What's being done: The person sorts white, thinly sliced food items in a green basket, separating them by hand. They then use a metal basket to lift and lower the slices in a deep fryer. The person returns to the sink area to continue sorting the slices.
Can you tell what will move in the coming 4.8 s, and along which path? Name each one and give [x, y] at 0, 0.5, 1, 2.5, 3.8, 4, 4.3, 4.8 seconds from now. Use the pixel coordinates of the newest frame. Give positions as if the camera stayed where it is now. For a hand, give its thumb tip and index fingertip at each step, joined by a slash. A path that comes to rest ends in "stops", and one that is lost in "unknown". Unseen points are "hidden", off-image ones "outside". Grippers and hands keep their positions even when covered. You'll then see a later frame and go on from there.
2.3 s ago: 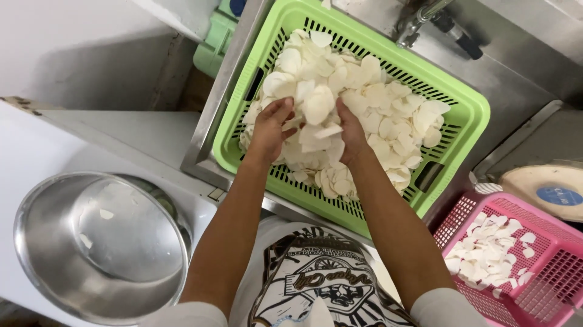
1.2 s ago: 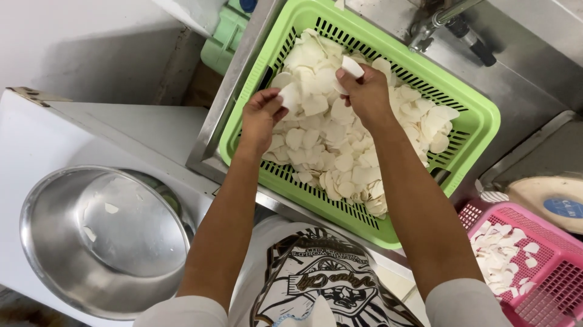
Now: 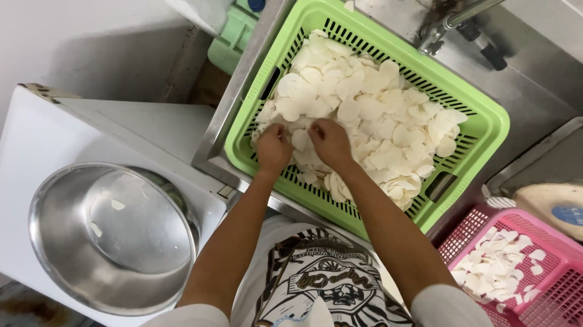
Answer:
small bunch of white slices: hidden hidden hidden hidden hidden [297, 148] [294, 145] [339, 151]
left hand: [284, 133]/[285, 129] [309, 129]/[305, 128] [302, 137]/[301, 135] [341, 164]/[337, 145] [302, 100]/[290, 90] [288, 147]/[285, 141] [294, 151]/[285, 141] [341, 150]/[336, 140]
right hand: [311, 131]/[313, 130] [366, 171]/[364, 167] [390, 179]/[387, 178] [339, 159]/[343, 150] [318, 151]/[318, 145] [301, 158]/[309, 146] [288, 157]/[297, 143] [365, 149]/[357, 151]

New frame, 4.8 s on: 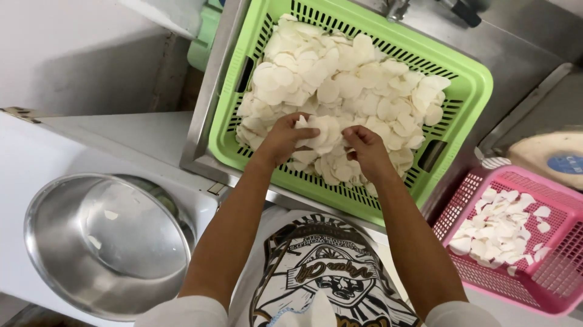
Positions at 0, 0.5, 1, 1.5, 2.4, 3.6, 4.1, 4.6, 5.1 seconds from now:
small bunch of white slices: [321, 133] [345, 139] [344, 126] hidden hidden hidden hidden hidden hidden
round white slice: hidden hidden hidden hidden hidden [348, 131] [353, 145] [364, 143] [401, 180]
small white slice fragment: hidden hidden hidden hidden hidden hidden [368, 171] [425, 197] hidden
left hand: [321, 131]/[317, 122] [327, 123]/[326, 125] [334, 132]/[330, 124] [303, 123]/[302, 118] [325, 114]/[323, 110] [335, 130]/[336, 128] [350, 153]/[348, 145] [365, 152]/[367, 142] [398, 186]/[400, 181]
right hand: [347, 127]/[340, 131] [355, 126]/[343, 125] [344, 131]/[343, 132] [366, 138]/[372, 147] [353, 121]/[364, 120] [409, 182]/[410, 181] [374, 166]/[369, 167] [430, 199]/[435, 193] [399, 197]/[403, 186]

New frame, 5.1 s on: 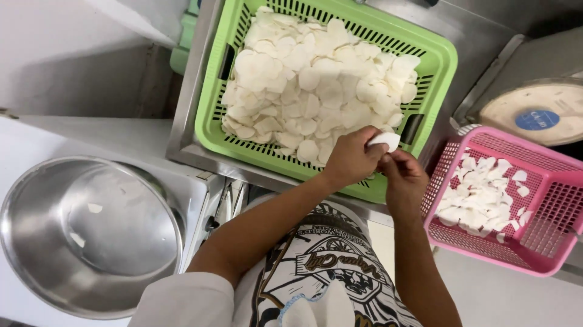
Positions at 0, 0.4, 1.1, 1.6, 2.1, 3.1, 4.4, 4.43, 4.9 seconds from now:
stack of white slices: hidden hidden hidden hidden hidden [319, 105] [290, 71] [288, 70] [300, 72]
left hand: [384, 146]/[385, 143] [292, 118]/[287, 103] [266, 129]/[265, 132] [290, 146]/[278, 140] [307, 143]/[291, 135] [298, 82]/[296, 90] [286, 66]/[285, 71] [283, 63]/[284, 70] [296, 73]/[294, 74]
right hand: [386, 160]/[389, 149] [508, 190]/[515, 186] [319, 155]/[319, 145] [308, 153]/[300, 145] [341, 138]/[361, 131] [326, 110]/[330, 101] [321, 66]/[322, 65] [321, 67]/[323, 65] [302, 70]/[303, 62]

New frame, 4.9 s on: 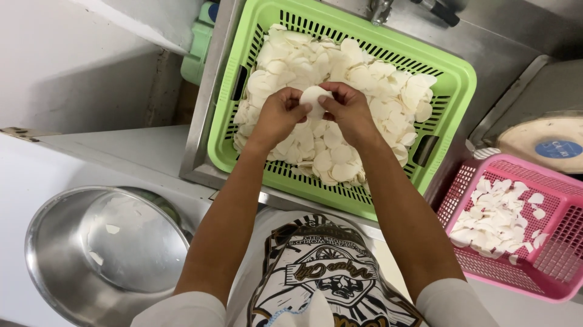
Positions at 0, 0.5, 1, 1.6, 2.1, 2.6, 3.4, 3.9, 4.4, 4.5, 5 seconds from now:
stack of white slices: [314, 99] [310, 88] hidden hidden hidden hidden hidden hidden hidden hidden hidden
left hand: [311, 100]/[308, 100] [304, 85]/[305, 99] [286, 101]/[289, 102] [309, 125]/[306, 116] [303, 125]/[302, 122] [279, 128]/[278, 118] [322, 146]/[317, 132] [322, 162]/[317, 151] [341, 213]/[337, 206] [335, 221]/[332, 215] [292, 267]/[288, 262]
right hand: [317, 98]/[318, 89] [308, 89]/[309, 90] [315, 134]/[323, 124] [329, 79]/[333, 99] [319, 134]/[322, 135] [312, 133]/[315, 131] [509, 220]/[524, 214] [482, 244]/[486, 242] [478, 243]/[477, 239] [453, 247]/[456, 233] [481, 237]/[480, 235]

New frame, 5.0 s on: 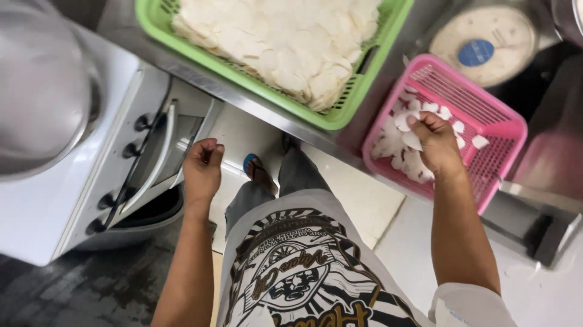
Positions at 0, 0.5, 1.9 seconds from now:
thin white slice: [412, 136] [354, 18] hidden
left hand: [221, 146]/[217, 142] [213, 233]/[211, 232] outside
right hand: [407, 120]/[407, 119] [354, 38]/[353, 33] outside

